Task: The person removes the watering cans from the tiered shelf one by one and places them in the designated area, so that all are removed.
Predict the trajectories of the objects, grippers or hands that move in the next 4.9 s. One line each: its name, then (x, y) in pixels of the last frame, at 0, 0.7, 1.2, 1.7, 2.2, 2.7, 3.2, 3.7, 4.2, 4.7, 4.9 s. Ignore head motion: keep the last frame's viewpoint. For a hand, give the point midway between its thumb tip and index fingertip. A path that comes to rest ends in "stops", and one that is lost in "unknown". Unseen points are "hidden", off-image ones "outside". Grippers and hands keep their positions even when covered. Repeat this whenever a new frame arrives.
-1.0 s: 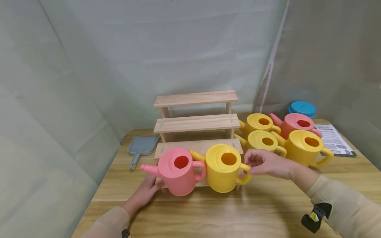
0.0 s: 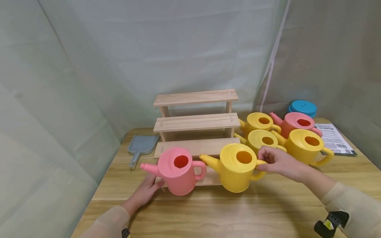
yellow watering can: (237, 168) (244, 168) (260, 166) (271, 173) stops
right hand: (253, 165) (257, 163) (273, 161) (284, 165) (284, 169) (284, 167) (274, 152) (245, 148) (214, 153) (195, 162) (192, 165)

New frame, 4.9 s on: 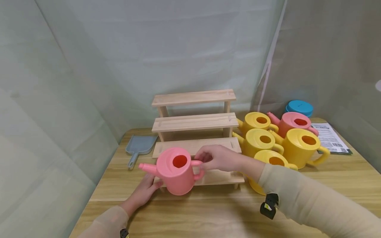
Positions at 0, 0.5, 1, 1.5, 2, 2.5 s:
pink watering can: (176, 171) (177, 171) (183, 170) (189, 168) (207, 157) (232, 144)
right hand: (190, 165) (189, 167) (195, 164) (199, 158) (219, 145) (246, 133)

